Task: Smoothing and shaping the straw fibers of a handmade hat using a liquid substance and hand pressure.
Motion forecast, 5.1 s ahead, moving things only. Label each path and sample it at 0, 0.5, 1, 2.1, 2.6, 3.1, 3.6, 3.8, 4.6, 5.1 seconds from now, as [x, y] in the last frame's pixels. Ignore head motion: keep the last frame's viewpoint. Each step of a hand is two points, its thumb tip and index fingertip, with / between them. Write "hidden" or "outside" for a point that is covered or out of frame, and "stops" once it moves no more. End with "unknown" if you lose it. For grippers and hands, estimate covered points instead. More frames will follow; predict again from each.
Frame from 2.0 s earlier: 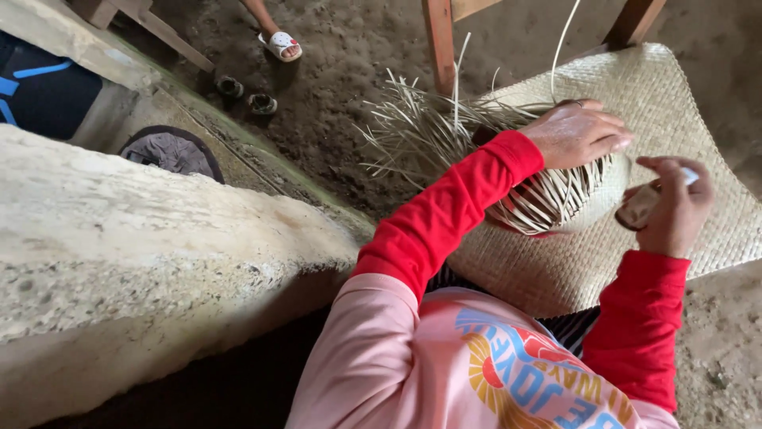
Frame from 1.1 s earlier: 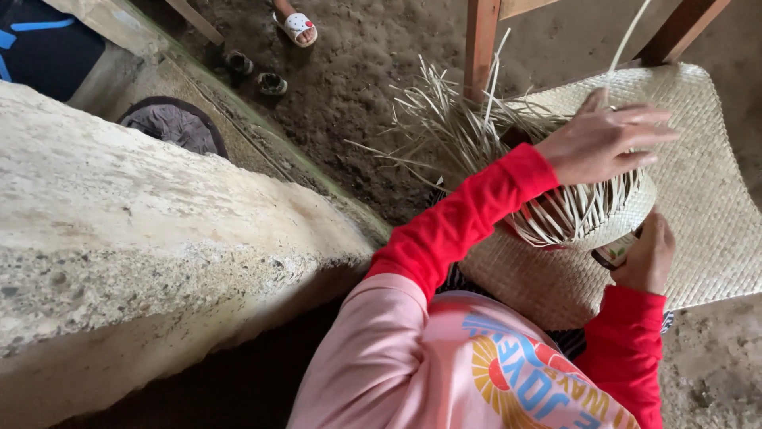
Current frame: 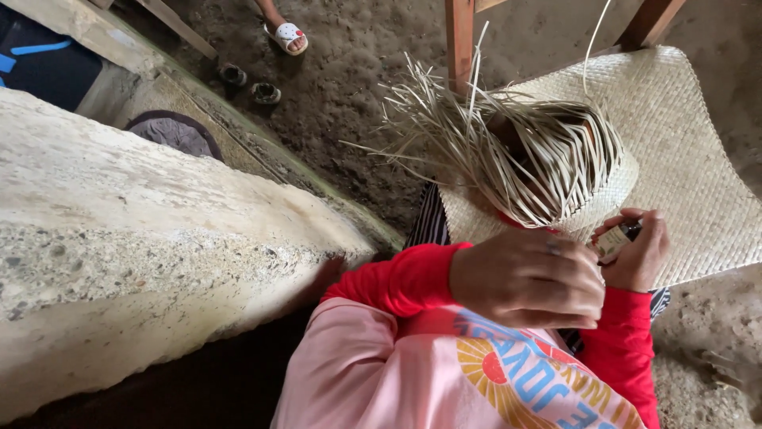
unfinished woven straw hat: [550, 164] [550, 164] [584, 192] [570, 181] [564, 183] [567, 183] [567, 180] [565, 182] [575, 190] [578, 187]
small brown bottle with white cap: [617, 238] [652, 246] [646, 263] [659, 225] [606, 261] [623, 249] [608, 262] [624, 243] [606, 290] [608, 269]
left hand: [582, 325]/[592, 313] [635, 191]/[635, 171] [666, 185]/[643, 175] [646, 162]/[628, 172] [643, 170]/[624, 169] [644, 168]/[630, 168] [644, 167]/[626, 168] [647, 167]/[626, 169] [659, 161]/[625, 166] [657, 168]/[633, 169]
right hand: [654, 216]/[629, 215] [711, 241]/[677, 226] [666, 291]/[649, 253] [688, 231]/[657, 217] [612, 294]/[594, 265] [656, 274]/[623, 246] [620, 284]/[599, 250] [656, 252]/[620, 230] [612, 316]/[596, 283] [610, 302]/[595, 273]

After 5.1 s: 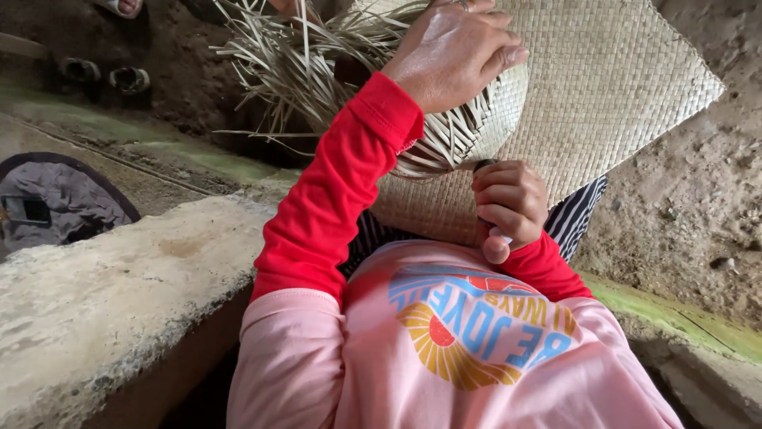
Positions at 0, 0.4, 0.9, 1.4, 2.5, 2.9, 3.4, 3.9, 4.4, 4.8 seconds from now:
unfinished woven straw hat: [446, 105] [444, 106] [443, 108] [449, 113] [448, 110] [447, 114] [450, 100] [443, 89] [442, 78] [438, 87]
small brown bottle with white cap: [489, 205] [486, 190] [492, 183] [505, 196] [506, 192] [505, 195] [507, 196] [503, 192] [503, 165] [565, 168]
left hand: [524, 53]/[504, 58] [525, 61]/[509, 59] [528, 62]/[514, 64] [480, 87]/[465, 97] [467, 76]/[467, 79] [474, 41]/[472, 60] [486, 132]/[515, 79] [506, 66]/[520, 66] [500, 61]/[512, 65] [495, 72]/[509, 58]
right hand: [494, 245]/[479, 211] [499, 238]/[479, 203] [517, 224]/[489, 189] [523, 236]/[496, 190] [526, 233]/[501, 189] [525, 234]/[500, 193] [527, 234]/[502, 191] [523, 228]/[498, 195] [528, 191]/[495, 168] [613, 198]/[569, 168]

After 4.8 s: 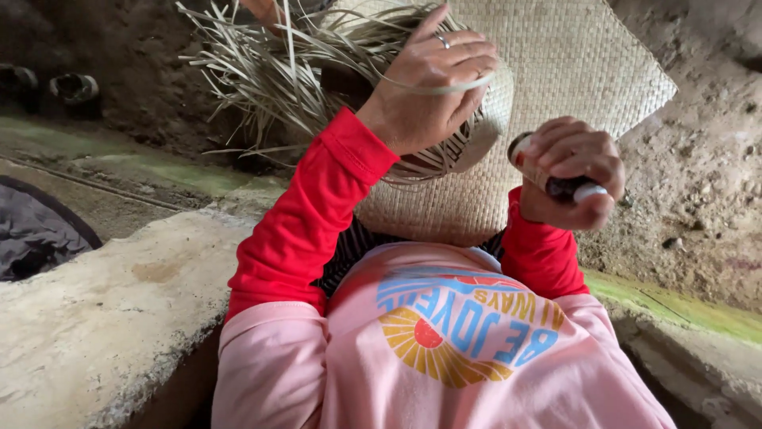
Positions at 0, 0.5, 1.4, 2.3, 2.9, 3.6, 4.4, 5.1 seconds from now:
unfinished woven straw hat: [426, 100] [426, 90] [425, 105] [416, 88] [415, 97] [417, 97] [422, 97] [421, 92]
small brown bottle with white cap: [552, 174] [532, 133] [524, 180] [519, 149] [537, 79] [522, 47] [523, 30] [533, 21]
left hand: [480, 85]/[493, 72] [480, 83]/[489, 62] [482, 73]/[491, 62] [481, 70]/[488, 58] [477, 80]/[489, 58] [475, 70]/[487, 59] [480, 75]/[487, 63] [480, 74]/[487, 63]
right hand: [598, 200]/[556, 174] [570, 120]/[523, 129] [550, 197]/[517, 178] [548, 170]/[511, 156] [601, 54]/[546, 63] outside/[529, 19] outside outside

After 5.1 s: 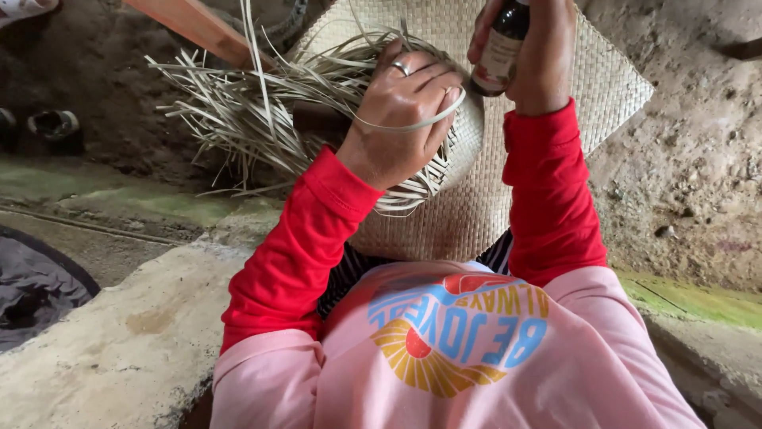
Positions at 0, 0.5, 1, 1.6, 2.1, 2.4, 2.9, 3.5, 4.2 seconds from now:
small brown bottle with white cap: [501, 48] [522, 67] [494, 55] [485, 68] [492, 127] [493, 101] [481, 121] [480, 142] [481, 142]
left hand: [452, 103]/[458, 92] [445, 96]/[454, 87] [447, 92]/[455, 86] [444, 92]/[453, 88] [437, 97]/[450, 83] [437, 88]/[442, 80] [443, 90]/[445, 85] [445, 89]/[450, 76] [439, 80]/[444, 65]
right hand: outside/[492, 24] [599, 29]/[536, 32] [554, 9]/[508, 10] [535, 16]/[506, 7] [543, 89]/[499, 103] [552, 68]/[501, 67] [535, 87]/[487, 87] [518, 120]/[480, 115] [526, 117]/[484, 113]

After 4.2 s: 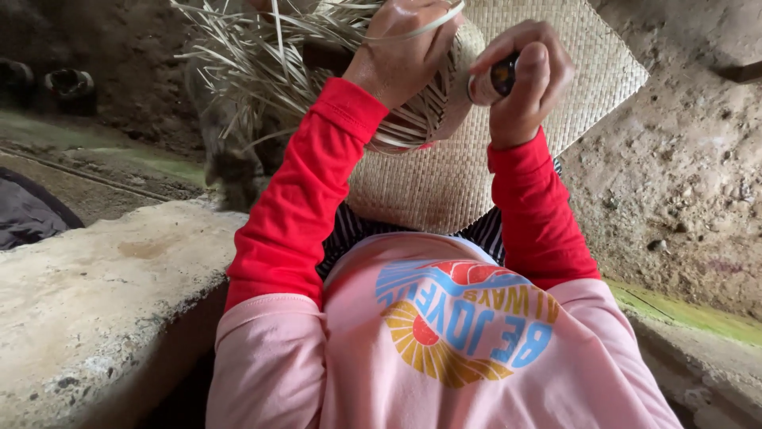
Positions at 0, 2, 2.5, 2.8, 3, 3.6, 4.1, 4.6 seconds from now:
small brown bottle with white cap: [494, 81] [478, 99] [476, 109] [477, 93] [468, 129] [446, 174] [477, 120] outside
left hand: [459, 15]/[465, 1] [453, 6]/[449, 9] [452, 19]/[450, 29] [455, 17]/[462, 12] [457, 18]/outside [457, 16]/[460, 8] [453, 25]/[466, 17] [454, 32]/[462, 29]
right hand: [542, 48]/[499, 55] [551, 69]/[516, 64] [525, 115]/[491, 110] [519, 89]/[495, 90] [518, 138]/[485, 129] [481, 188]/[457, 166] [509, 174]/[474, 149] [587, 40]/[539, 45]

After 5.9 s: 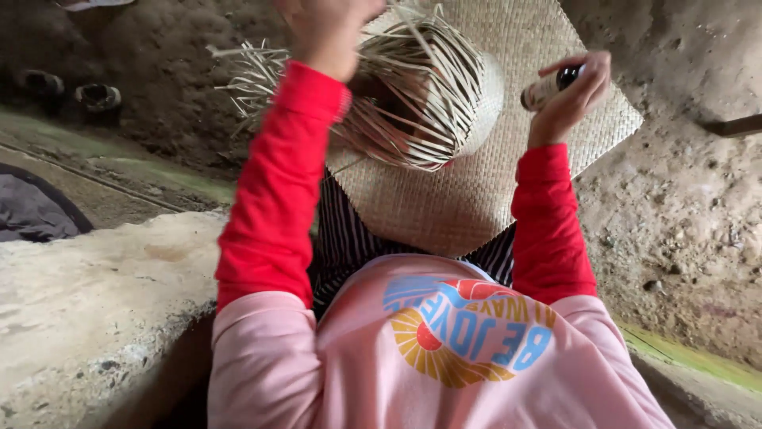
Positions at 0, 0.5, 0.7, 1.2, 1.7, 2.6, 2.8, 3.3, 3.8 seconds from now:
unfinished woven straw hat: [423, 95] [423, 95] [423, 95] [422, 95] [424, 86] [426, 90] [425, 88] [443, 106] [472, 95]
small brown bottle with white cap: [551, 87] [522, 118] [519, 124] [519, 124] [519, 124] [565, 87] [574, 100] stops
left hand: outside [339, 130]/[323, 173] [387, 181]/[368, 173] [348, 57]/[344, 60] [351, 53]/[336, 56] [352, 49]/[318, 57] [354, 50]/[325, 52] [375, 71]/[344, 74] [377, 73]/[380, 55]
right hand: [605, 59]/[569, 67] [550, 85]/[538, 80] [542, 89]/[545, 84] [548, 101]/[528, 86] [519, 107]/[503, 89] [535, 106]/[562, 84] [553, 102]/[569, 92] [515, 118]/[519, 89] [528, 170]/[552, 144]

